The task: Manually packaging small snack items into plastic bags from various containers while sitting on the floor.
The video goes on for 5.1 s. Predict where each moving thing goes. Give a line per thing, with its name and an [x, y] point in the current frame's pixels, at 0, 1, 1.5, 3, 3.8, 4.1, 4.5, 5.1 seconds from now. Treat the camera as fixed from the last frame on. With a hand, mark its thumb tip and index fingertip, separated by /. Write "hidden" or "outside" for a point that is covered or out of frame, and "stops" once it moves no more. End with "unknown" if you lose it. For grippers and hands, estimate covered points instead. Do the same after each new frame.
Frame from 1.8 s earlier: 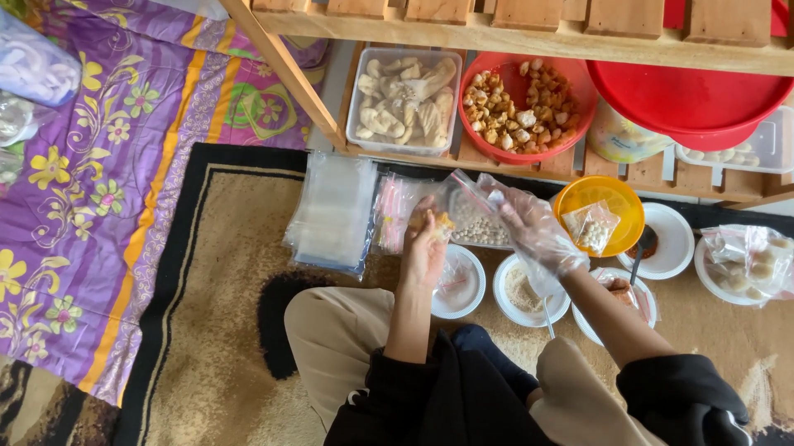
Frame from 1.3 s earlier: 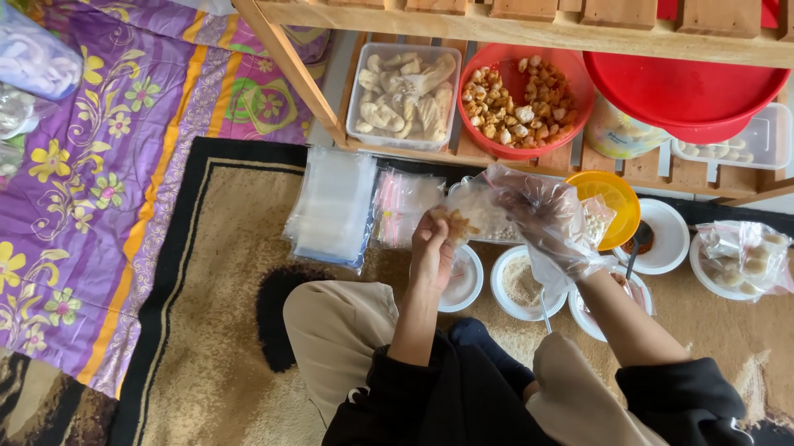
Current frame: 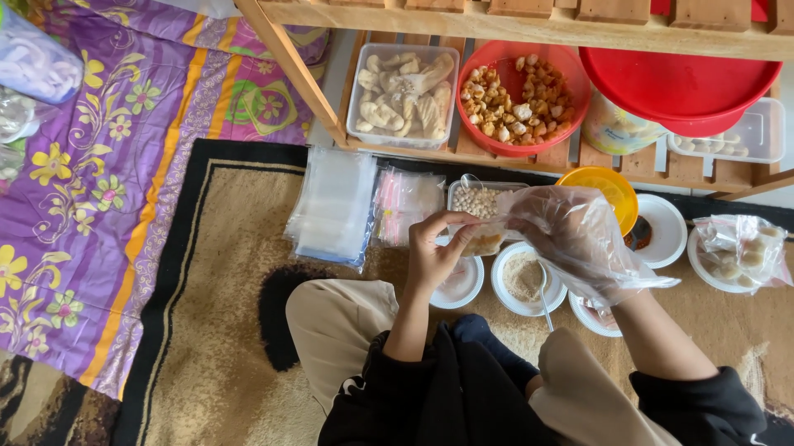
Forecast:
small zip bag of golden fried snacks: [489, 234] [521, 282] [516, 273] [498, 262] [503, 263] [505, 263] stops
left hand: [482, 225]/[480, 221] [517, 271]/[516, 266] [508, 275]/[510, 270] [485, 258]/[485, 255] [495, 261]/[494, 257] [498, 261]/[498, 256] [500, 264]/[499, 258] [506, 268]/[507, 264]
right hand: [494, 222]/[517, 222] [543, 273]/[549, 275] [522, 267]/[537, 272] [511, 260]/[519, 255] [517, 261]/[522, 264] [521, 259]/[525, 259] [522, 262]/[525, 262] [521, 265]/[526, 268]

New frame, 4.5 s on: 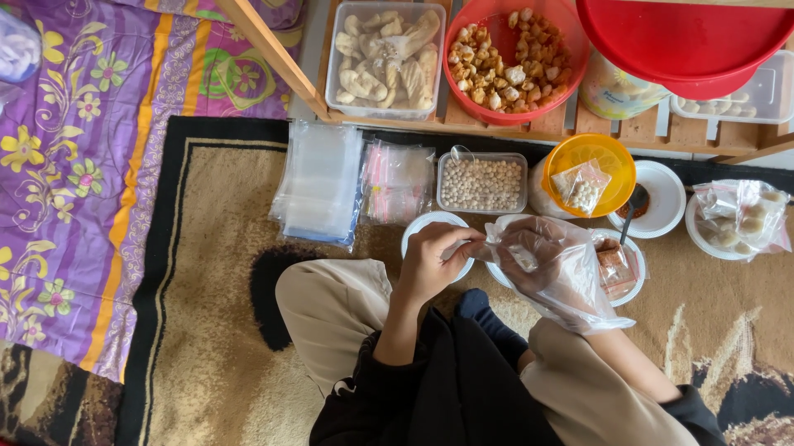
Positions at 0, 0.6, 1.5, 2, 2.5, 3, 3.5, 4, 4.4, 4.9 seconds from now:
small zip bag of golden fried snacks: [489, 245] [492, 246] [485, 244] [493, 252] [463, 235] [484, 229] [517, 200] [572, 182] [588, 179] [588, 179]
left hand: [482, 244]/[481, 238] [489, 248]/[490, 244] [464, 240]/[466, 238] [489, 262]/[490, 250] [449, 223]/[426, 219] [473, 223]/[450, 223] [502, 222]/[487, 204] [449, 216]/[439, 202] [430, 197]/[415, 176] [468, 201]/[469, 197]
right hand: [503, 244]/[506, 244] [502, 246]/[507, 249] [514, 228]/[515, 238] [514, 218]/[515, 229] [487, 221]/[479, 220] [468, 238]/[465, 227] [509, 201]/[544, 163] [597, 166]/[611, 149] [672, 172]/[685, 162] [599, 281]/[621, 279]

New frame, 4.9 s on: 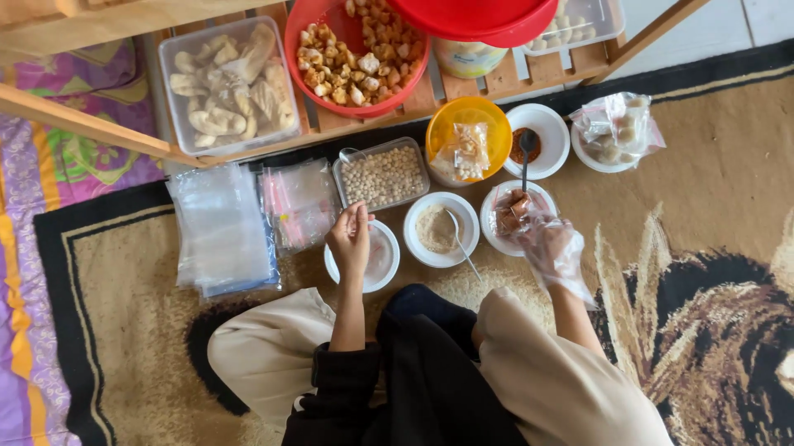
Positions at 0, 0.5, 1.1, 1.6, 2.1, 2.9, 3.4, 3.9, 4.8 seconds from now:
small packet of red chili powder: [514, 212] [519, 212] [495, 221] [485, 222] [464, 222] [424, 217] [462, 147] [435, 179] [429, 170]
left hand: [363, 207]/[364, 201] [479, 224]/[482, 214] [484, 227]/[485, 220] [476, 223]/[483, 222] [461, 223]/[462, 217] [433, 222]/[418, 214] [403, 221]/[399, 214] [434, 187]/[431, 179] [438, 166]/[430, 165]
right hand: [517, 235]/[535, 225] [535, 227]/[527, 225] [514, 237]/[519, 194] [508, 219]/[511, 199] [484, 208]/[490, 195] [436, 225]/[436, 216] [487, 136]/[481, 138] [441, 182]/[445, 170] [458, 162]/[457, 141]

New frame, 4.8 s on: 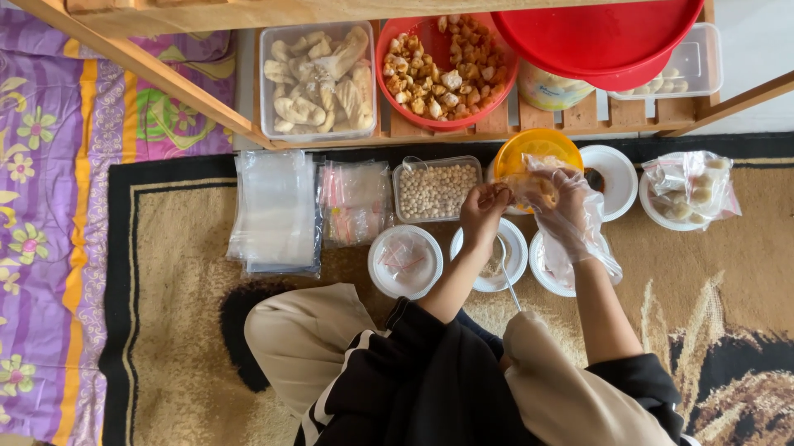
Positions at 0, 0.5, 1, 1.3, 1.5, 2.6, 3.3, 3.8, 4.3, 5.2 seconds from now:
small zip bag of golden fried snacks: [538, 187] [535, 182] [500, 188] [441, 186] [437, 183] [459, 183] stops
small zip bag of white puffs: [526, 192] [526, 187] [493, 195] [438, 195] [434, 195] hidden hidden hidden hidden hidden
small packet of red chili powder: [499, 195] [506, 195] [471, 200] [422, 205] [421, 203] [424, 194] stops
large clear plastic bag: hidden hidden hidden hidden hidden [273, 209] [273, 209] [256, 217] [329, 270] [396, 284]
left hand: [509, 192]/[499, 189] [512, 193]/[502, 189] [472, 194]/[465, 189] [422, 197]/[416, 195] [422, 194]/[416, 192] [310, 210]/[312, 202] [292, 250]/[285, 243] [203, 245]/[203, 240] [305, 266]/[315, 264] [400, 312]/[386, 308]
right hand: [527, 192]/[531, 171] [530, 180]/[546, 167] [496, 203]/[492, 188] [450, 200]/[464, 189] [450, 194]/[463, 181] [413, 227]/[401, 206] [387, 251]/[374, 234] [374, 258]/[360, 240] [337, 308]/[307, 276] [388, 340]/[377, 323]

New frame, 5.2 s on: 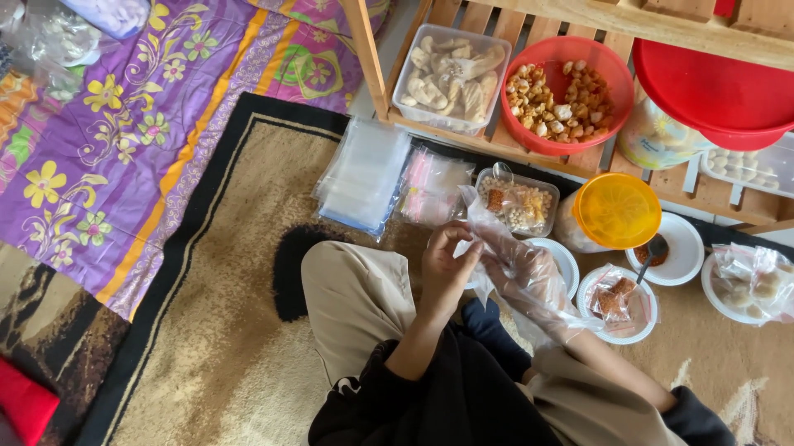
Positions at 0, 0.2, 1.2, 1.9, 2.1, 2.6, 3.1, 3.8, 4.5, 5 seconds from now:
large clear plastic bag: [481, 225] [473, 219] [465, 203] [466, 222] [473, 214] [510, 208] [514, 231] [523, 236] [523, 245] [533, 234]
left hand: [480, 246]/[469, 240] [485, 256]/[472, 238] [475, 249]/[477, 245] [501, 255]/[502, 256] [512, 270]/[519, 277] [544, 283]/[546, 270] [474, 207]/[470, 174] [483, 215]/[478, 181] [477, 207]/[471, 203] [478, 210]/[485, 178]
right hand: [473, 254]/[470, 235] [471, 257]/[474, 236] [505, 236]/[509, 240] [510, 255]/[500, 237] [510, 259]/[510, 246] [514, 255]/[505, 230] [499, 243]/[485, 215] [519, 257]/[507, 211] [497, 253]/[495, 203] [511, 236]/[520, 187]

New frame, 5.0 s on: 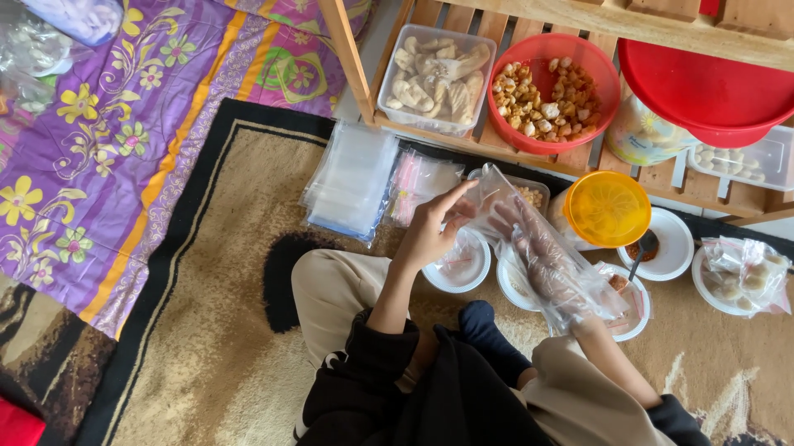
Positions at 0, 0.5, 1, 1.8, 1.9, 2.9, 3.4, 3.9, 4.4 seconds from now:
large clear plastic bag: [527, 239] [526, 253] [536, 252] [546, 250] [553, 256] [550, 258] [551, 264] stops
left hand: [471, 217]/[477, 184] [477, 226]/[479, 194] [494, 245]/[494, 195] [476, 227]/[510, 180] [472, 231]/[513, 182] [471, 238]/[518, 188] [477, 239]/[515, 192] [479, 212]/[502, 183] [484, 227]/[521, 186]
right hand: [506, 244]/[513, 193] [496, 254]/[491, 205] [499, 256]/[495, 226] [501, 253]/[508, 207] [508, 257]/[511, 218] [515, 252]/[513, 223] [515, 236]/[513, 210] [532, 229]/[515, 209] [514, 227]/[486, 212]

